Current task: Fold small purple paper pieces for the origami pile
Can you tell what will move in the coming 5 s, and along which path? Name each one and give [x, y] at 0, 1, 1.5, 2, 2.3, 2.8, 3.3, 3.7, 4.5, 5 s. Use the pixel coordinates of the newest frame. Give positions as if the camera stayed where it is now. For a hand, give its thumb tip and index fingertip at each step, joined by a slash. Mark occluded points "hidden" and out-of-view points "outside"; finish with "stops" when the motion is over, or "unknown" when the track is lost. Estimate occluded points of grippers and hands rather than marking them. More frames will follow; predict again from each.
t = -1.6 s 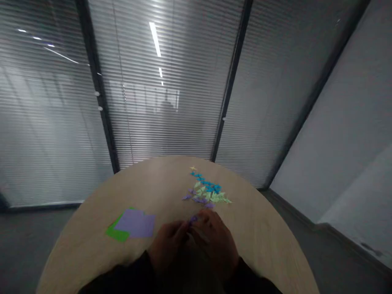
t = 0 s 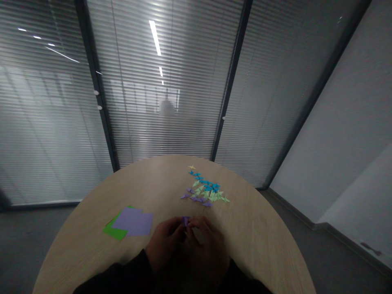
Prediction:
left hand: [189, 223]/[193, 225] [188, 229]/[192, 231] [187, 226]/[191, 228] [189, 222]/[192, 227] [188, 224]/[190, 231] [186, 221]/[187, 231] [189, 222]/[192, 225] [187, 221]/[187, 221] [186, 221]/[185, 223] [186, 219]/[185, 223]
right hand: [191, 228]/[187, 229] [193, 226]/[190, 223] [194, 227]/[190, 220] [194, 227]/[190, 224] [192, 226]/[190, 219] [191, 223]/[189, 223] [191, 221]/[189, 223] [190, 221]/[188, 221] [186, 224]/[185, 223] [184, 223]/[183, 225]

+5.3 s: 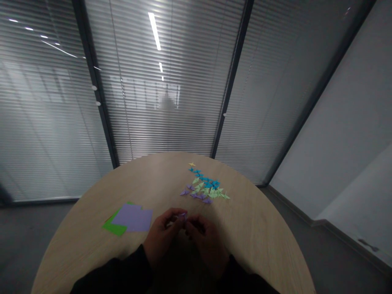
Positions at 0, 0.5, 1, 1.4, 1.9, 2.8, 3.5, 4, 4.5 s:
small folded purple paper: [183, 218] [185, 219] [185, 221] [187, 219] [187, 219] [190, 222] stops
left hand: [185, 217]/[186, 213] [186, 218]/[186, 220] [185, 215]/[188, 214] [187, 217]/[188, 223] [190, 220]/[189, 223] [192, 221]/[191, 225] [191, 221]/[190, 225] [192, 221]/[191, 223] [191, 223]/[190, 225]
right hand: [184, 222]/[183, 224] [183, 226]/[181, 231] [188, 224]/[188, 228] [188, 221]/[188, 224] [189, 219]/[189, 220] [191, 218]/[192, 221] [195, 212]/[194, 219] [194, 214]/[195, 225] [191, 216]/[191, 225]

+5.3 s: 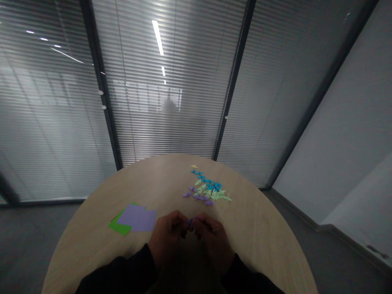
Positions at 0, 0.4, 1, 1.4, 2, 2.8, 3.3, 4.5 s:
left hand: [188, 225]/[187, 227] [185, 212]/[190, 212] [188, 216]/[192, 212] [188, 218]/[192, 211] [187, 216]/[190, 210] [192, 221]/[189, 216] [193, 225]/[193, 221] [191, 218]/[190, 222]
right hand: [193, 219]/[193, 229] [196, 225]/[189, 221] [191, 224]/[187, 219] [193, 223]/[189, 220] [194, 222]/[191, 226] [193, 222]/[191, 222] [193, 222]/[192, 218] [195, 219]/[195, 217]

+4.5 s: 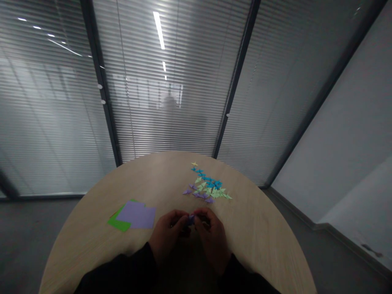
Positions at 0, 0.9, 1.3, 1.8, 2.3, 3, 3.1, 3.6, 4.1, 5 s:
left hand: [190, 215]/[189, 219] [191, 216]/[190, 220] [190, 216]/[189, 218] [190, 217]/[186, 218] [190, 214]/[186, 216] [190, 216]/[189, 219] [190, 215]/[188, 219] [191, 219]/[190, 217] [191, 216]/[190, 211] [195, 224]/[197, 227]
right hand: [195, 216]/[194, 214] [194, 215]/[194, 213] [191, 216]/[188, 216] [190, 218]/[186, 215] [188, 219]/[184, 214] [186, 224]/[181, 217] [186, 224]/[181, 217] [186, 223]/[183, 219] [188, 219]/[187, 216] [193, 215]/[191, 217]

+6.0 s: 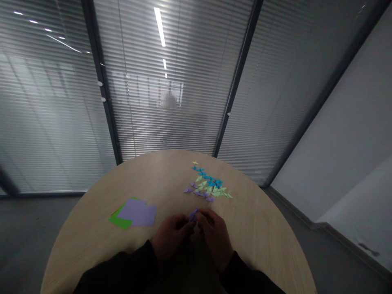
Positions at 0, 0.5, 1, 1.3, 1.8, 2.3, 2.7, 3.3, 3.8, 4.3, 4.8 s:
left hand: [198, 222]/[194, 231] [198, 223]/[193, 233] [199, 224]/[192, 234] [198, 224]/[194, 234] [198, 221]/[193, 229] [192, 214]/[191, 224] [192, 215]/[193, 223] [194, 217]/[193, 229] [195, 218]/[192, 231] [196, 222]/[192, 232] [191, 215]/[191, 229]

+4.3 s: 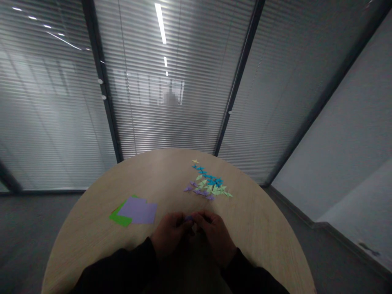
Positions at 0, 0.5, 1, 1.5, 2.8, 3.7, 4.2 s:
small folded purple paper: [189, 218] [192, 215] [191, 212] [190, 211] [193, 211] [191, 211] [189, 209]
left hand: [196, 220]/[192, 230] [191, 213]/[191, 227] [193, 219]/[189, 201] [190, 215]/[191, 206] [193, 218]/[191, 218] [192, 213]/[188, 215] [193, 214]/[192, 212]
right hand: [193, 212]/[192, 222] [196, 211]/[196, 220] [198, 207]/[197, 215] [197, 208]/[196, 213] [195, 219]/[192, 219] [194, 215]/[194, 216] [194, 213]/[197, 206]

